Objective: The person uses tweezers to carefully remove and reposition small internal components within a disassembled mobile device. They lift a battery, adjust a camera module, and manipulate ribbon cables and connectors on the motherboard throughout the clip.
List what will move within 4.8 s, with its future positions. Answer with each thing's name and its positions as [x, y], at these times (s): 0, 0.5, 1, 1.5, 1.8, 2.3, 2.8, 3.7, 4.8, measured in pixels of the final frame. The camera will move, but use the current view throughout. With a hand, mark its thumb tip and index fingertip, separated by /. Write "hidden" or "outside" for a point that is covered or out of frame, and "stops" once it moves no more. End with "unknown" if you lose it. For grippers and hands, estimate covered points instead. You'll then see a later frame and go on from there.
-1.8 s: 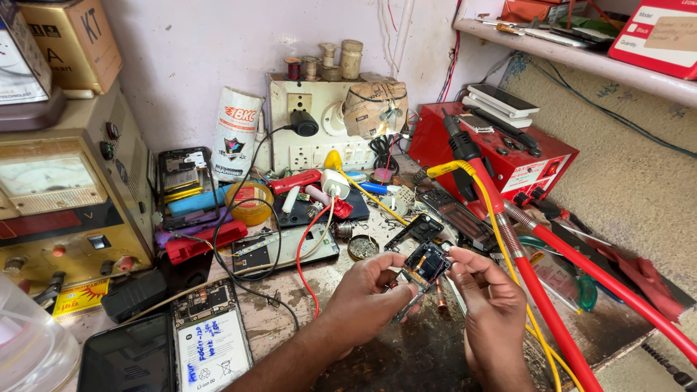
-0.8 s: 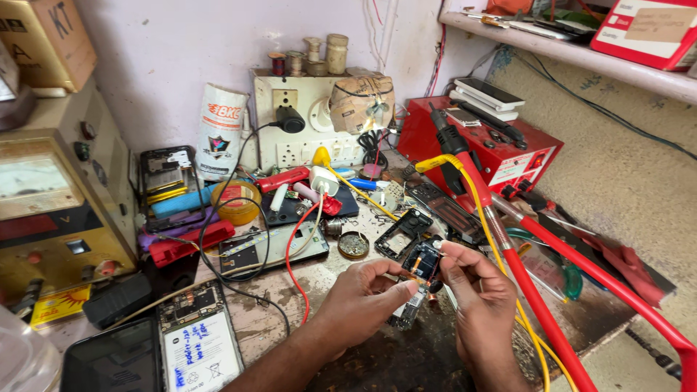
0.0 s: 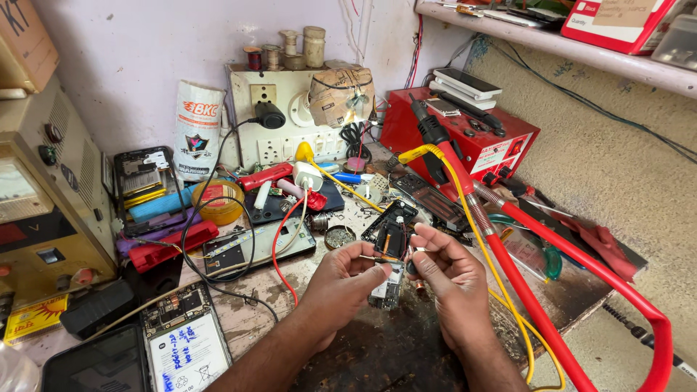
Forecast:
phone circuit board with screen: [389, 265] [387, 263] [377, 252] [364, 246] [366, 250] [374, 245] [373, 253] [388, 248] [388, 266]
left hand: [390, 268]/[390, 263] [389, 267]/[391, 263] [379, 254]/[379, 252] [362, 252]/[361, 253] [366, 253]/[366, 256] [372, 253]/[372, 251] [361, 239]/[375, 245] [375, 250]/[392, 240] [363, 240]/[376, 239]
right hand: [418, 257]/[421, 230] [422, 257]/[431, 228] [417, 259]/[417, 241] [392, 262]/[389, 247] [393, 269]/[386, 257] [417, 255]/[406, 252] [397, 265]/[396, 242] [381, 277]/[399, 248] [406, 269]/[387, 255]

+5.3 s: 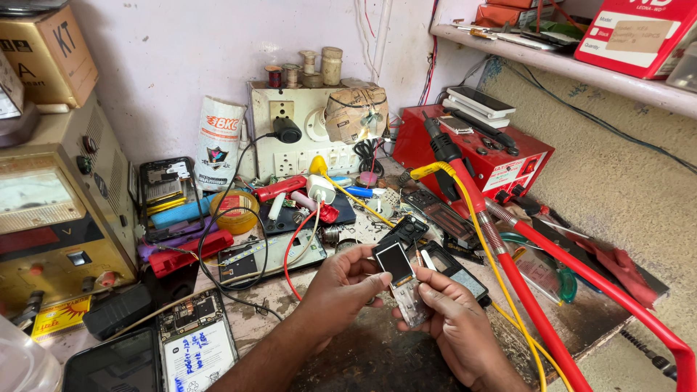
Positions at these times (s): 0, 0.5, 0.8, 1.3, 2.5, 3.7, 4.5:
phone circuit board with screen: [402, 282] [396, 272] [387, 269] [383, 266] [385, 266] stops
white keypad dome sheet: [411, 305] [408, 291] [403, 291] [397, 292] [401, 289] stops
left hand: [388, 278]/[390, 258] [388, 274]/[384, 259] [393, 285]/[385, 254] [388, 275]/[374, 254] [394, 277]/[386, 245] [392, 286]/[390, 251] [391, 276]/[388, 254]
right hand: [424, 286]/[405, 271] [398, 311]/[404, 267] [399, 313]/[406, 264] [398, 316]/[398, 288] [409, 297]/[408, 297] [408, 304]/[411, 298] [409, 299]/[410, 292]

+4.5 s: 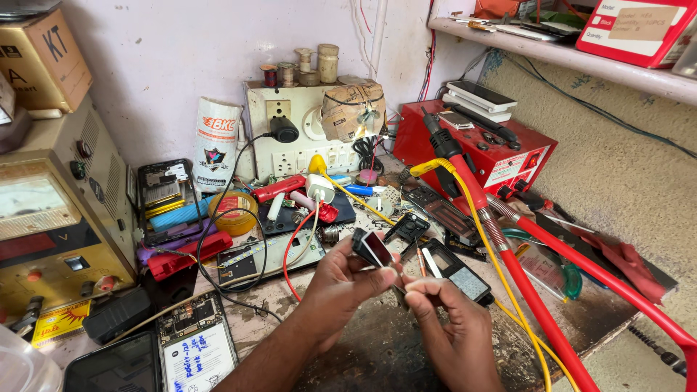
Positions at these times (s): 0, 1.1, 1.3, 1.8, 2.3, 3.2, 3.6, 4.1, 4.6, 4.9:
phone circuit board with screen: [387, 265] [394, 271] [396, 272] [397, 272] [396, 272] [370, 254] [370, 251] [335, 231] [317, 225] [321, 226]
white keypad dome sheet: [403, 285] [407, 286] [413, 286] [416, 287] [424, 282] [461, 243] [459, 258] [456, 280] stops
left hand: [389, 273]/[386, 250] [399, 282]/[392, 254] [397, 284]/[393, 253] [403, 285]/[395, 255] [401, 286]/[396, 252] [370, 261]/[366, 234] [364, 255]/[361, 226] [332, 227]/[315, 211] [314, 214]/[299, 212] [323, 218]/[295, 208]
right hand: [408, 296]/[409, 288] [412, 291]/[412, 290] [424, 285]/[417, 285] [433, 282]/[426, 282] [443, 278]/[432, 277] [478, 248]/[482, 239] [466, 286]/[462, 276] [412, 318]/[408, 298] [354, 285]/[367, 280] [331, 304]/[330, 292]

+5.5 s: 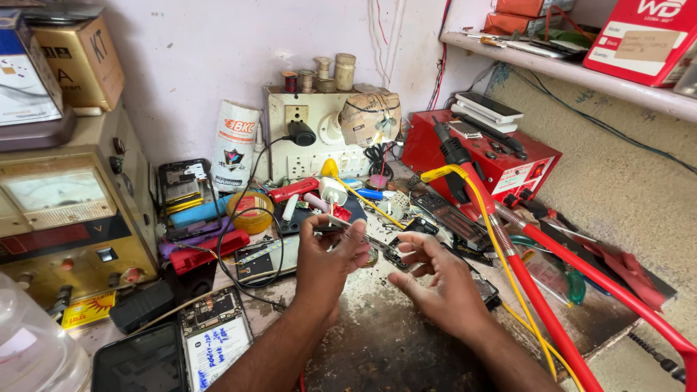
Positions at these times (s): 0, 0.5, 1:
phone circuit board with screen: [365, 238] [386, 257] [401, 250]
left hand: [358, 226]/[336, 223] [382, 245]/[370, 241] [398, 266]/[380, 218]
right hand: [392, 276]/[402, 240] [426, 263]/[414, 246] [446, 273]/[429, 244]

